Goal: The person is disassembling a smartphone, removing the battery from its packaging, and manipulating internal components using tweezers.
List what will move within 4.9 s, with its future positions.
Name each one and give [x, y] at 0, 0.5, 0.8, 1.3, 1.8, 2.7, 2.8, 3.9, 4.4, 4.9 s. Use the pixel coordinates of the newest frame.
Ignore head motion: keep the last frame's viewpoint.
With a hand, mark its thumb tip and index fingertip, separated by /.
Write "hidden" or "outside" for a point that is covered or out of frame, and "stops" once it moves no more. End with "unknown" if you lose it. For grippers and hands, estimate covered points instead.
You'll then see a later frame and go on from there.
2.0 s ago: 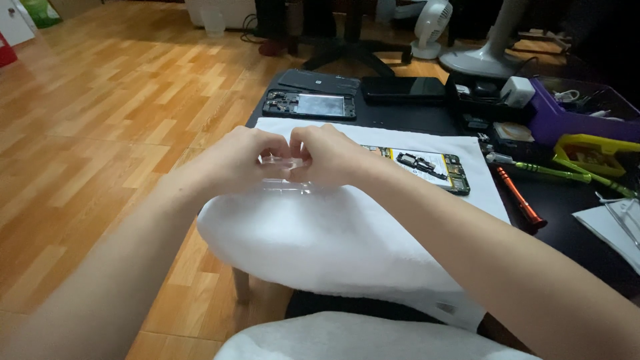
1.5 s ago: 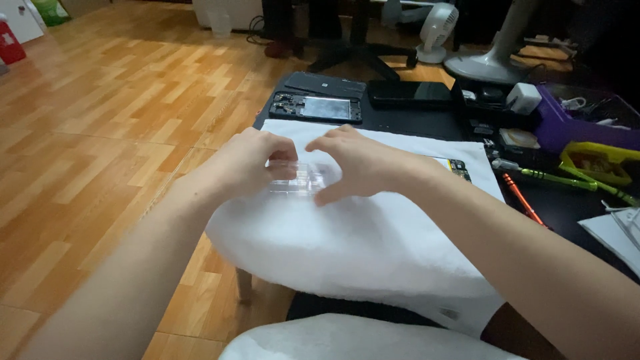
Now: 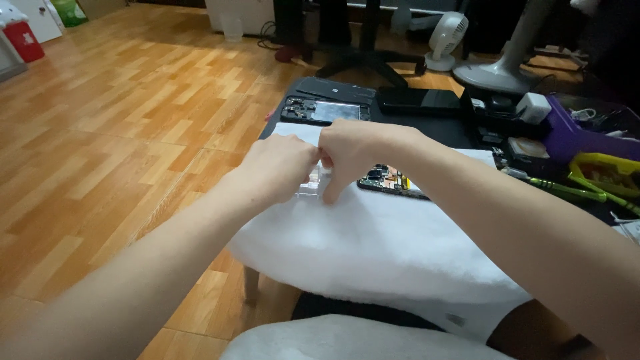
left hand: [305, 175]/[312, 166] [304, 175]/[312, 166] [303, 179]/[313, 165] [305, 176]/[311, 166] [301, 173]/[310, 166] [314, 178]/[314, 165] [322, 186]/[318, 163] [330, 200]/[328, 171] [329, 201]/[327, 170] [335, 203]/[333, 160]
right hand: [327, 206]/[323, 169] [327, 205]/[332, 175] [327, 209]/[336, 176] [329, 206]/[323, 167] [331, 179]/[328, 164] [322, 182]/[309, 169] [326, 180]/[311, 169] [337, 183]/[333, 185] [348, 177]/[334, 174] [334, 168]/[322, 158]

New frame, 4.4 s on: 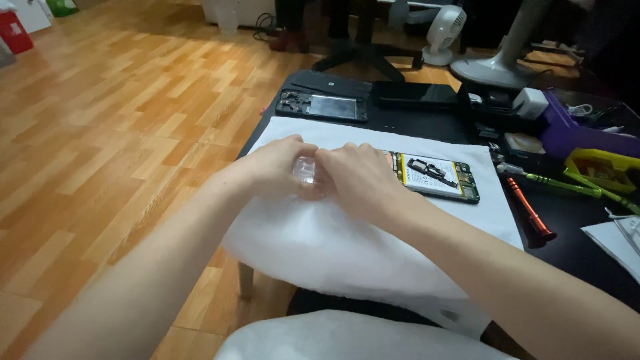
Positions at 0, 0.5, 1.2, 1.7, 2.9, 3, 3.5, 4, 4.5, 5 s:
frosted plastic compartment box: [307, 171] [311, 168] [305, 163] [303, 159] [362, 116] [366, 118] [381, 105] [432, 128] [440, 126] [427, 138]
left hand: [323, 200]/[321, 168] [330, 202]/[328, 158] [328, 202]/[316, 160] [330, 201]/[317, 152] [326, 200]/[316, 143] [325, 203]/[312, 141] [389, 115]/[388, 107] [436, 124]/[436, 127] [454, 148]/[435, 101] [447, 175]/[437, 122]
right hand: [342, 175]/[328, 172] [328, 166]/[316, 155] [325, 163]/[301, 142] [311, 155]/[289, 144] [375, 103]/[371, 99] [381, 111]/[375, 105] [400, 91]/[386, 108] [447, 124]/[444, 129] [466, 128]/[455, 121] [454, 139]/[437, 129]

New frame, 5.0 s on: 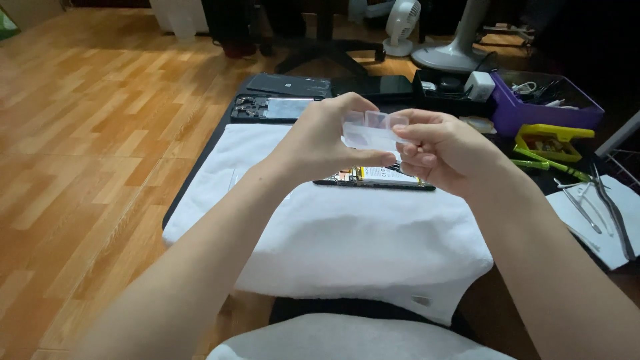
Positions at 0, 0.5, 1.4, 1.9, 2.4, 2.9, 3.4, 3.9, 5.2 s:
frosted plastic compartment box: [372, 132] [363, 134] [365, 136] [371, 134] [378, 135] [416, 153] [515, 210] [527, 185] [527, 185]
clear plastic screw tray: [270, 186] [270, 186] [270, 186] [270, 186] [270, 186] [270, 186] [270, 186] [270, 186] [289, 148]
left hand: [391, 167]/[378, 115] [389, 146]/[371, 121] [380, 153]/[368, 122] [381, 157]/[370, 116] [391, 156]/[381, 122] [419, 172]/[408, 137] [488, 216]/[492, 187] [495, 216]/[495, 170] [284, 170]/[278, 135]
right hand: [398, 130]/[383, 122] [384, 141]/[381, 121] [378, 167]/[379, 120] [394, 146]/[396, 116] [397, 153]/[397, 127] [425, 186]/[412, 142] [509, 224]/[536, 214] [533, 190]/[561, 183] [387, 199]/[381, 136]

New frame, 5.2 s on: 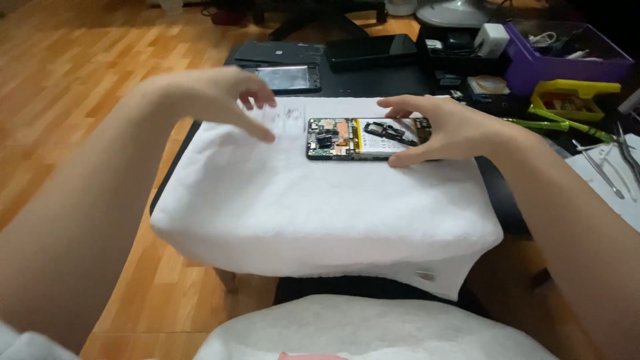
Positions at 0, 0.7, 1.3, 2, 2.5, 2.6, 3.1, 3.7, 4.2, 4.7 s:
clear plastic screw tray: [280, 120] [395, 69] [381, 75] [358, 97] [370, 85] [369, 82] [368, 85] stops
left hand: [276, 145]/[269, 107] [386, 84]/[383, 56] [376, 87]/[371, 60] [350, 110]/[356, 83] [369, 103]/[360, 69] [380, 99]/[359, 68] [314, 76]/[301, 96] [304, 129]/[327, 114] [303, 122]/[325, 108] [328, 134]/[331, 127]
right hand: [390, 170]/[383, 100] [394, 169]/[375, 114] [395, 168]/[377, 112] [399, 164]/[387, 111] [393, 126]/[401, 99] [397, 115]/[403, 96] [356, 98]/[381, 75] [417, 114]/[409, 81] [403, 99]/[407, 92] [386, 124]/[381, 113]

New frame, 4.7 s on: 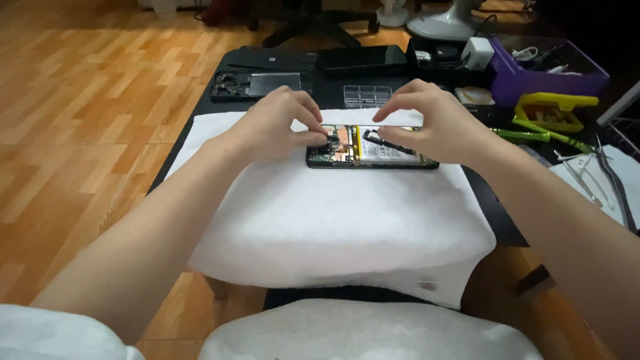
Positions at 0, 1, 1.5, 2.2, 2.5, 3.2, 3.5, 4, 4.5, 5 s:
black speaker bracket: [388, 142] [388, 142] [388, 142] [388, 142] [388, 142] [388, 142] [387, 143] [372, 134] [223, 128] [203, 140]
small camera module: [325, 144] [225, 122] [231, 119] stops
fingerprint sensor with flex cable: [334, 141] [327, 140] [325, 140] [274, 123] [253, 119] [255, 122] stops
small silver metal bracket: hidden hidden hidden hidden hidden hidden hidden hidden [384, 143] [257, 126]
left hand: [324, 139]/[326, 133] [224, 110]/[224, 119] [225, 92]/[222, 93] [215, 107]/[217, 116] [226, 96]/[223, 106] [345, 133]/[361, 127] [371, 142]/[379, 129] [356, 135]/[357, 126] [204, 137]/[199, 127] [204, 149]/[192, 157]
right hand: [381, 131]/[376, 120] [326, 148]/[322, 149] [323, 138]/[329, 146] [271, 124]/[263, 113] [253, 115]/[246, 105] [396, 144]/[397, 133] [395, 144]/[394, 135] [394, 131]/[390, 126] [389, 141]/[390, 139] [257, 126]/[267, 132]

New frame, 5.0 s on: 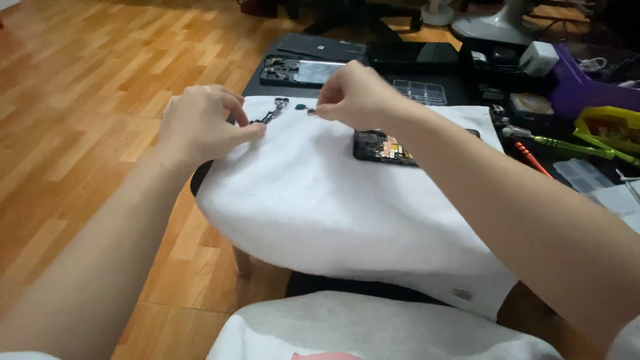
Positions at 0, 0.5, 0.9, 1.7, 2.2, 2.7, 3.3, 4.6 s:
opened smartphone with exposed battery: [403, 151] [403, 151] [403, 151] [403, 151] [428, 147] [419, 145] [400, 153] [396, 157]
black speaker bracket: [263, 119] [265, 120] [256, 101] [486, 112] [487, 118] [483, 130] [486, 134] hidden
small silver metal bracket: [313, 111] [299, 121] stops
left hand: [260, 128]/[247, 135] [261, 131]/[256, 128] [257, 106]/[247, 109] [483, 108]/[475, 112] [432, 175]/[443, 112] [427, 165]/[442, 99] [405, 177]/[415, 108] [367, 185]/[389, 110]
right hand: [314, 111]/[322, 118] [312, 105]/[305, 110] [438, 105]/[436, 106] [495, 122]/[495, 111] [499, 126]/[501, 124] [481, 144]/[486, 137] [479, 147]/[464, 143] [429, 189]/[408, 128]

